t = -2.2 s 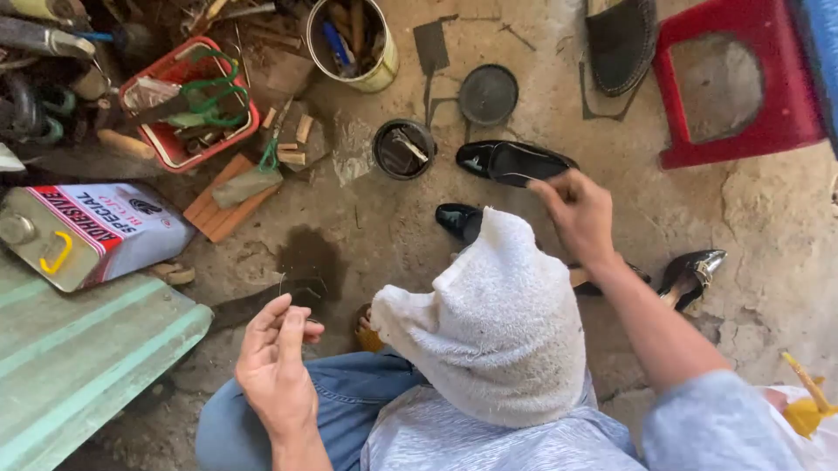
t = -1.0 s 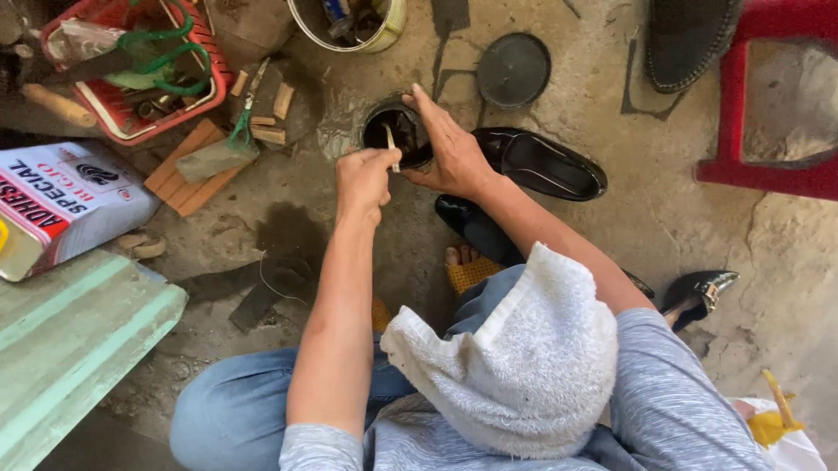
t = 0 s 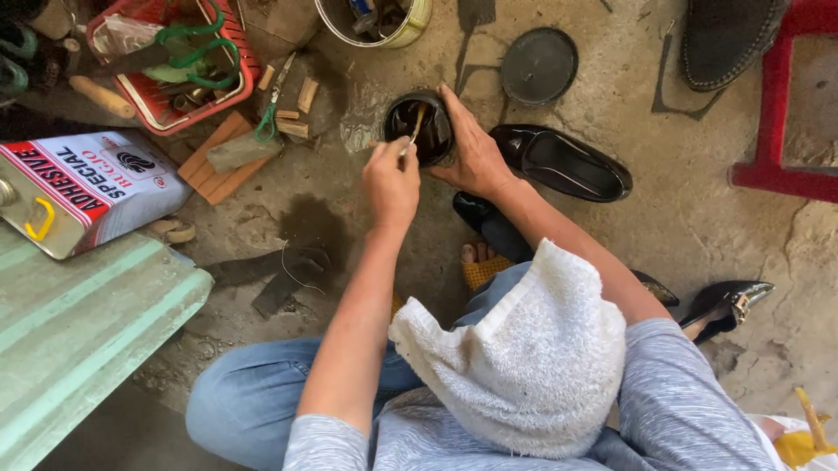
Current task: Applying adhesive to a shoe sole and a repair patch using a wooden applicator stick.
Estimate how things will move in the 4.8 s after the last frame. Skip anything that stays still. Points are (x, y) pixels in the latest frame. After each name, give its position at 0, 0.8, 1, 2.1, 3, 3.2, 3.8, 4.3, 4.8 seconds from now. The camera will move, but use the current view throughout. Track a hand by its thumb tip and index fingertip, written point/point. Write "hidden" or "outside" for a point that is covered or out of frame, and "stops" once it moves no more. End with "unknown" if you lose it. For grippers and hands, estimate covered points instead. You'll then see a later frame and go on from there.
cream toothbrush-like glue applicator: (414, 133) (430, 165) (423, 169) (412, 155) (404, 158) (408, 152) (405, 157) (405, 164) (418, 174)
left hand: (410, 147)/(409, 137) (424, 172)/(434, 165) (404, 182)/(418, 175) (401, 172)/(400, 167) (385, 176)/(396, 193) (410, 165)/(403, 157) (390, 180)/(395, 158) (400, 176)/(400, 174) (404, 189)/(415, 195)

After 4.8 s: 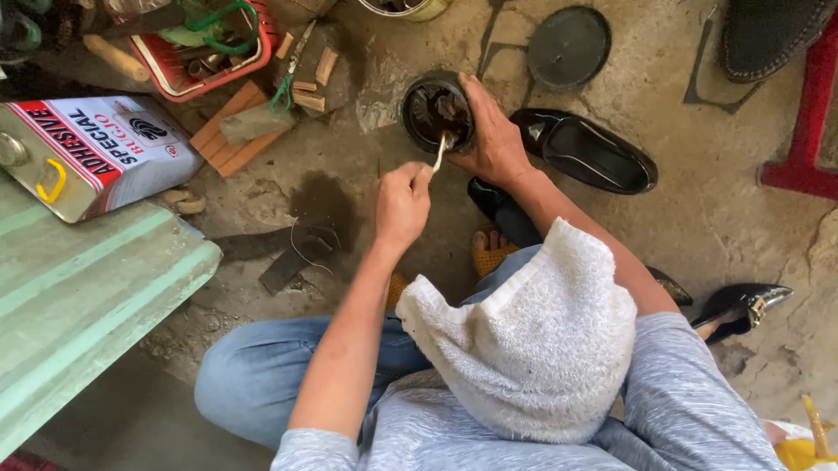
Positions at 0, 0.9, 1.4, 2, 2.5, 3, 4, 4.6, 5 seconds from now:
cream toothbrush-like glue applicator: (440, 154) (432, 145) (432, 143) (414, 148) (421, 157) (426, 154) (421, 162) (423, 162) (433, 159)
left hand: (423, 170)/(433, 176) (415, 167)/(418, 175) (417, 169)/(423, 157) (390, 179)/(398, 162) (402, 162)/(398, 189) (413, 154)/(419, 154) (396, 191)/(404, 196) (401, 190)/(411, 175) (403, 188)/(419, 176)

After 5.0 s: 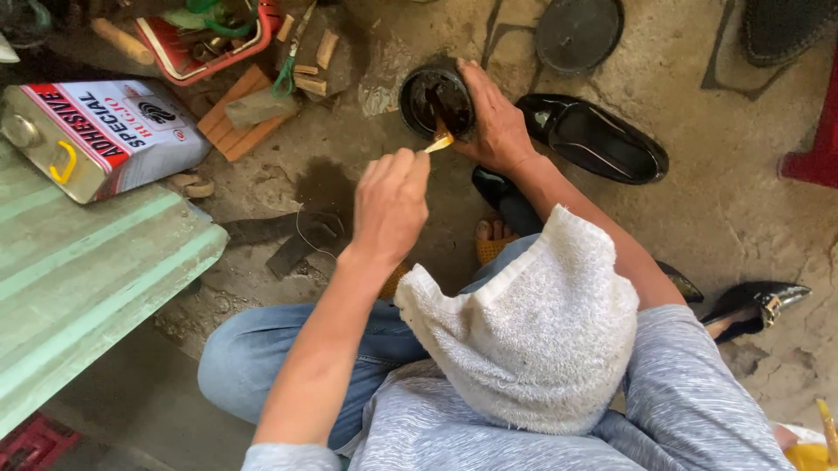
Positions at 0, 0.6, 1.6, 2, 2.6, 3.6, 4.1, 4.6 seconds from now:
cream toothbrush-like glue applicator: (436, 145) (393, 141) (436, 130) (426, 146) (434, 120) (411, 146) (426, 139) (422, 135)
left hand: (405, 174)/(422, 162) (356, 180)/(368, 165) (416, 151)/(423, 149) (399, 167)/(410, 177) (415, 141)/(422, 142) (389, 157)/(395, 158) (406, 175)/(412, 173) (390, 159)/(402, 141)

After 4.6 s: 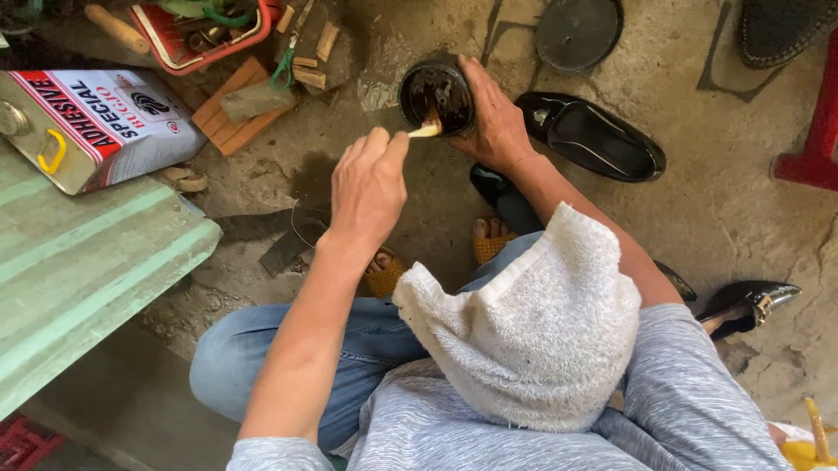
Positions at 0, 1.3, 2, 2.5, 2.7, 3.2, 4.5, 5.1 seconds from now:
cream toothbrush-like glue applicator: (420, 132) (434, 119) (422, 117) (416, 144) (399, 146) (426, 124) stops
left hand: (388, 155)/(401, 138) (423, 139)/(427, 149) (400, 147)/(405, 132) (381, 181)/(396, 159) (373, 179)/(375, 161) (400, 120)/(412, 129) (404, 137)/(410, 145) (400, 118)/(407, 115)

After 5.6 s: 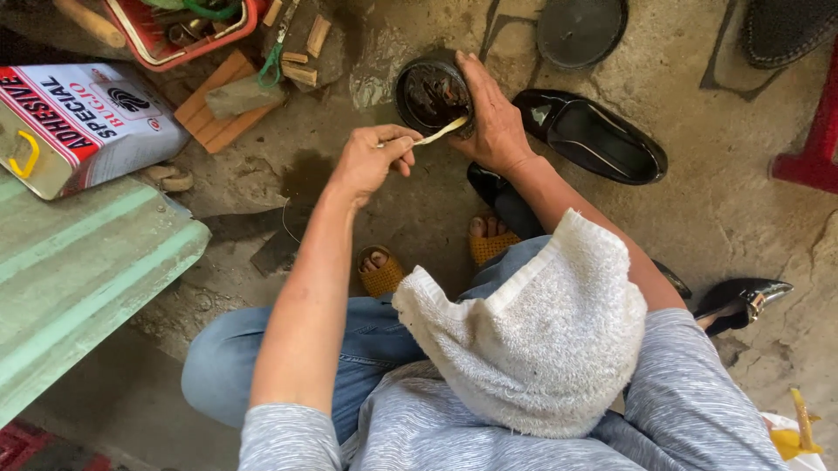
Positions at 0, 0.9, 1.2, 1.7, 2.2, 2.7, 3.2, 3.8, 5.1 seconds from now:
cream toothbrush-like glue applicator: (435, 135) (425, 142) (393, 141) (442, 127) (410, 148) (382, 151) (421, 122) (405, 146) (353, 147)
left hand: (411, 142)/(422, 142) (399, 150)/(415, 155) (357, 153)/(381, 159) (426, 127)/(439, 137) (372, 156)/(393, 163) (334, 165)/(363, 170) (394, 135)/(413, 138) (367, 163)/(391, 164) (317, 196)/(323, 172)
right hand: (445, 133)/(460, 59) (445, 132)/(461, 58) (438, 131)/(460, 55) (441, 129)/(461, 56) (442, 129)/(460, 57) (438, 131)/(462, 55) (439, 131)/(461, 56) (442, 133)/(460, 58) (558, 396)/(575, 328)

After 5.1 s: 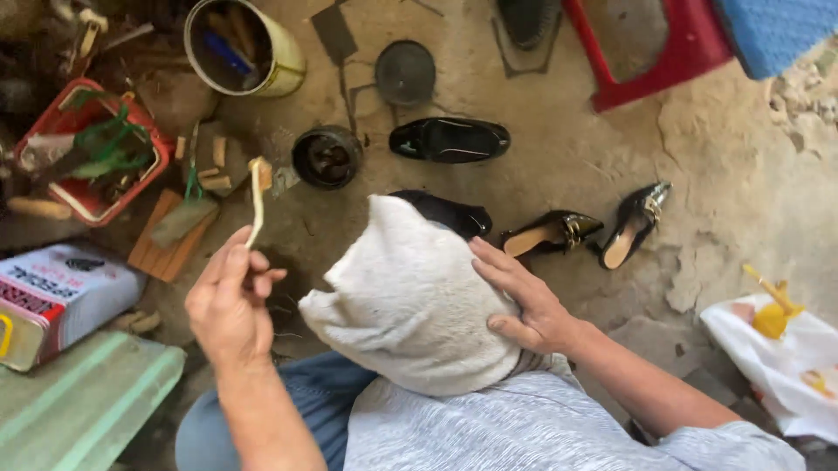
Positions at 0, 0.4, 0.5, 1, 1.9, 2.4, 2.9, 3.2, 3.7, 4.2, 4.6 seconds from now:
cream toothbrush-like glue applicator: (257, 204) (210, 249) (231, 236) (221, 256) (161, 295) (173, 289) (171, 312) (173, 262) (179, 204) (230, 169) (297, 344)
black stitched loafer with grey sole: (526, 20) (526, 20) (526, 20) (526, 20) (526, 20) (526, 20) outside outside (399, 233) (435, 336) (309, 230)
left hand: (241, 249)/(241, 232) (182, 279)/(199, 268) (216, 271)/(224, 260) (185, 282)/(211, 273) (152, 341)/(160, 323) (169, 333)/(172, 315) (172, 358)/(172, 339) (168, 314)/(176, 292) (198, 270)/(187, 243) (241, 259)/(227, 222) (271, 415)/(269, 394)
right hand: (489, 322)/(474, 261) (718, 381)/(677, 380) unknown

